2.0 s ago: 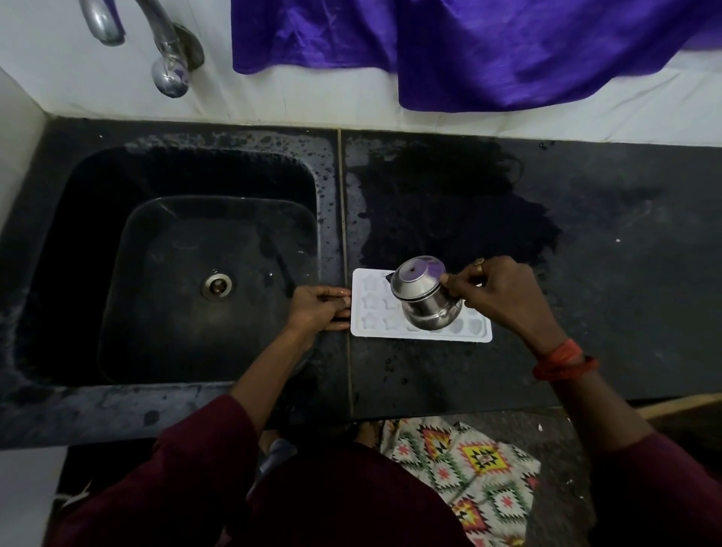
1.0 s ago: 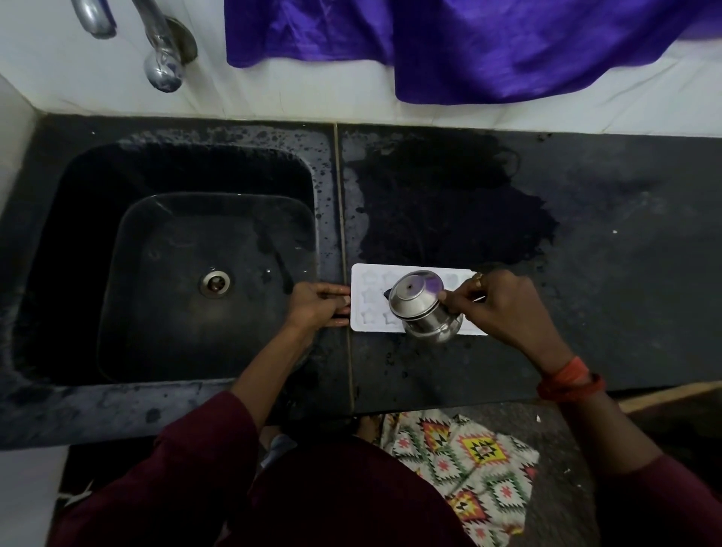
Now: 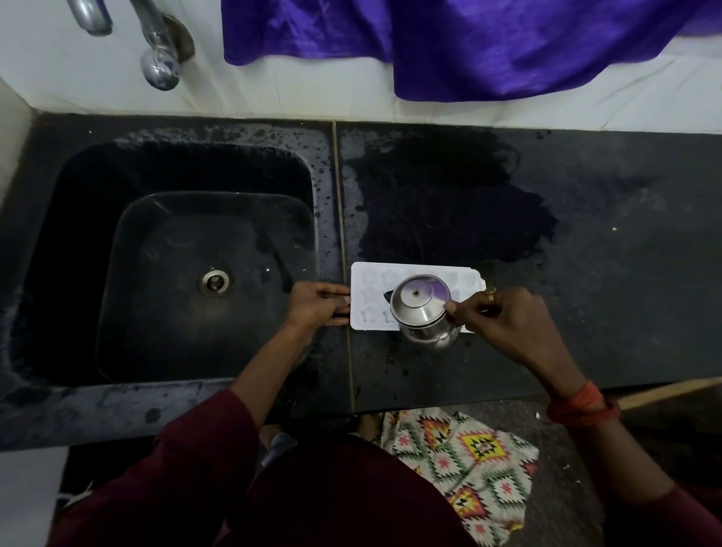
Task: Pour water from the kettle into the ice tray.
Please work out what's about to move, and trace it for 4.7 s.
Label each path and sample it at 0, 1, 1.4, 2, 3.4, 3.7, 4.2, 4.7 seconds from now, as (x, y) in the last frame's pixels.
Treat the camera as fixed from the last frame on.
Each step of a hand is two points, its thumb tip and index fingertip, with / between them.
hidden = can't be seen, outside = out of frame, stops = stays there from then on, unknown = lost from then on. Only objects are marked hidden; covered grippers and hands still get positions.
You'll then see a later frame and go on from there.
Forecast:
small steel kettle: (426, 311) (425, 330) (427, 327) (452, 329) (449, 321) (447, 312) (443, 308) (443, 306)
right hand: (448, 302)/(454, 318) (443, 318)/(449, 331) (448, 319)/(453, 333) (474, 321)/(482, 338) (469, 313)/(476, 329) (466, 302)/(471, 318) (459, 297)/(468, 312) (461, 293)/(468, 309)

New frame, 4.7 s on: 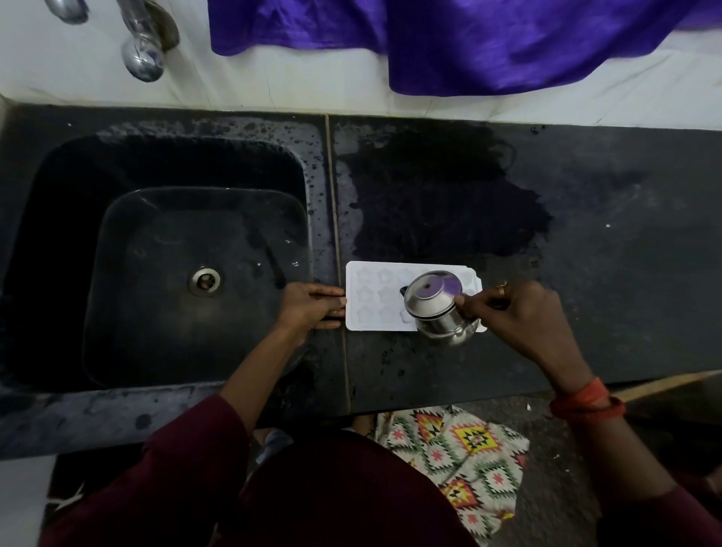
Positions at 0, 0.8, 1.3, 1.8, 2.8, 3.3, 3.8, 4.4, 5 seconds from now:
small steel kettle: (440, 307) (437, 295) (437, 295) (439, 292) (462, 298) (461, 298) (459, 299) (459, 308) (462, 310)
right hand: (458, 294)/(465, 310) (453, 279)/(460, 295) (452, 277)/(460, 293) (459, 279)/(464, 295) (478, 281)/(484, 297) (477, 281)/(483, 297) (475, 282)/(482, 299) (476, 295)/(483, 309) (478, 295)/(487, 314)

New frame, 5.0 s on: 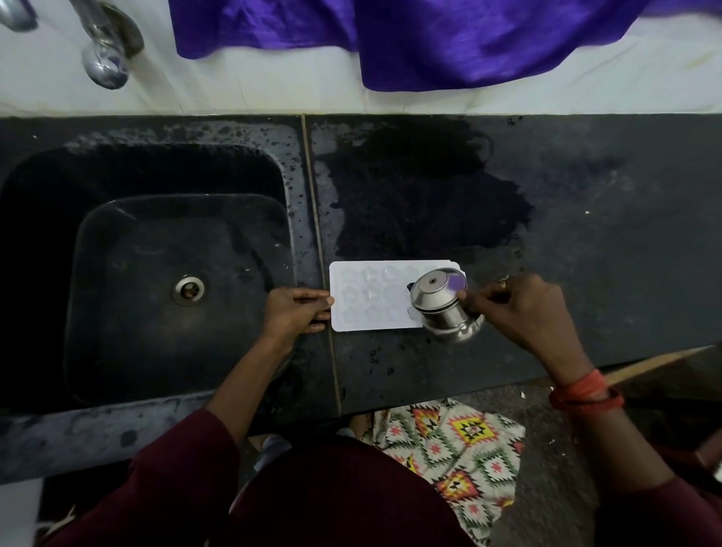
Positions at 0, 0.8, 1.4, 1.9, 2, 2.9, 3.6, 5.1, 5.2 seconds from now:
small steel kettle: (446, 305) (446, 307) (450, 325) (448, 330) (448, 330) (464, 329) (468, 334) (467, 310) (468, 310)
right hand: (460, 289)/(471, 307) (461, 294)/(471, 310) (465, 315)/(476, 329) (462, 319)/(474, 335) (460, 318)/(473, 333) (481, 320)/(489, 332) (483, 321)/(491, 334) (484, 298)/(494, 312) (483, 295)/(493, 309)

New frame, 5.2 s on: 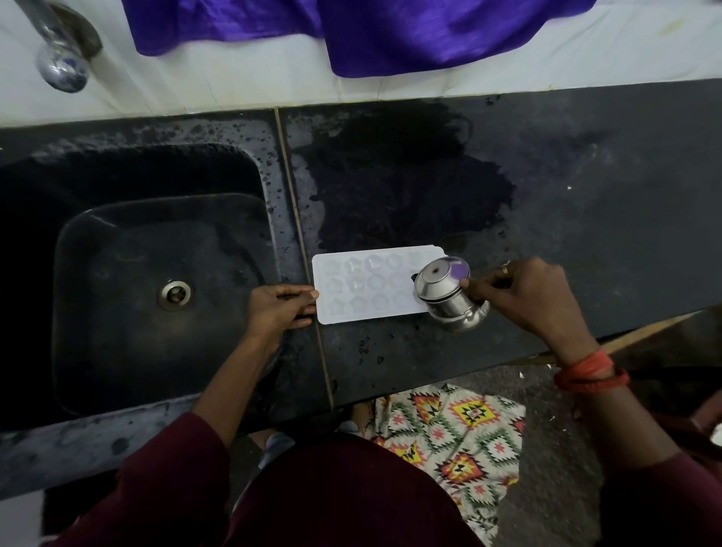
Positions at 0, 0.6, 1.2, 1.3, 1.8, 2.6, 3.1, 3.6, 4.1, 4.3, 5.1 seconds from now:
small steel kettle: (450, 293) (451, 293) (450, 292) (450, 292) (444, 277) (445, 271) (444, 272) (453, 269) (463, 273) (464, 274) (470, 272)
right hand: (464, 277)/(475, 290) (462, 276)/(474, 283) (462, 278)/(472, 286) (463, 278)/(473, 286) (456, 261)/(471, 271) (456, 252)/(466, 264) (455, 255)/(466, 265) (469, 252)/(477, 262) (478, 255)/(487, 271) (476, 254)/(488, 269) (478, 253)/(494, 268)

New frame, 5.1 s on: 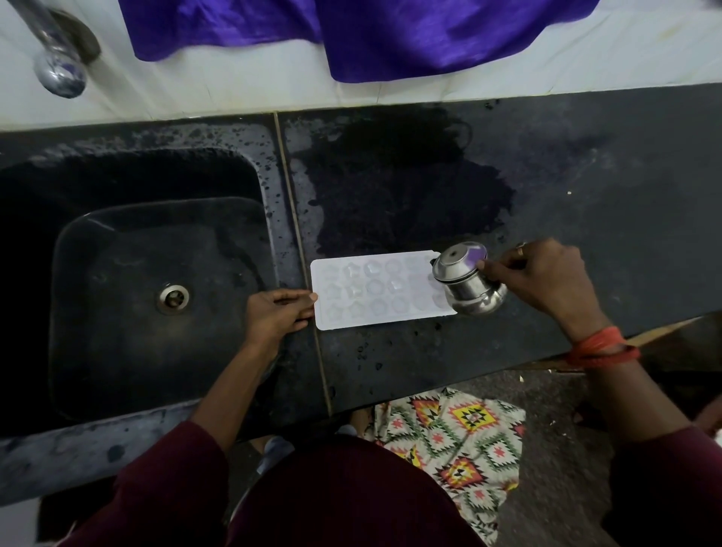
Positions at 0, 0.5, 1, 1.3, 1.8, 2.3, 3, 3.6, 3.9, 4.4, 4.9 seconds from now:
small steel kettle: (469, 279) (467, 277) (465, 280) (467, 278) (468, 291) (468, 292) (471, 297) (470, 311) stops
right hand: (477, 260)/(493, 275) (476, 260)/(492, 270) (473, 262)/(488, 268) (475, 260)/(492, 272) (477, 274)/(498, 289) (475, 275)/(500, 293) (484, 281)/(500, 296) (480, 297)/(497, 308) (478, 298)/(495, 310) (478, 301)/(498, 312) (486, 302)/(502, 313)

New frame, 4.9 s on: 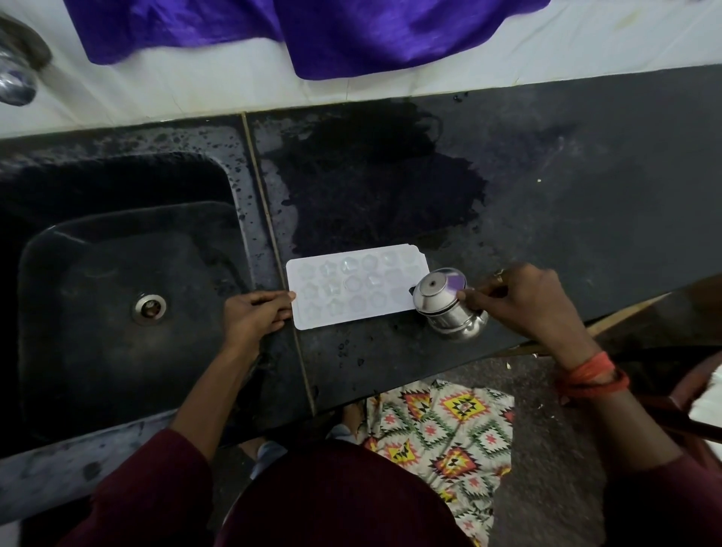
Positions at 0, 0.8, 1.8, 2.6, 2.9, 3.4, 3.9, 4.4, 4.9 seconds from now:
small steel kettle: (449, 303) (466, 307) (463, 311) (464, 311) (465, 311) (464, 296) (459, 290) stops
right hand: (460, 291)/(476, 301) (476, 291)/(489, 303) (470, 293)/(488, 307) (469, 292)/(488, 305) (470, 292)/(488, 302) (473, 282)/(490, 295) (468, 272)/(482, 285) (465, 270)/(478, 282) (464, 271)/(477, 282)

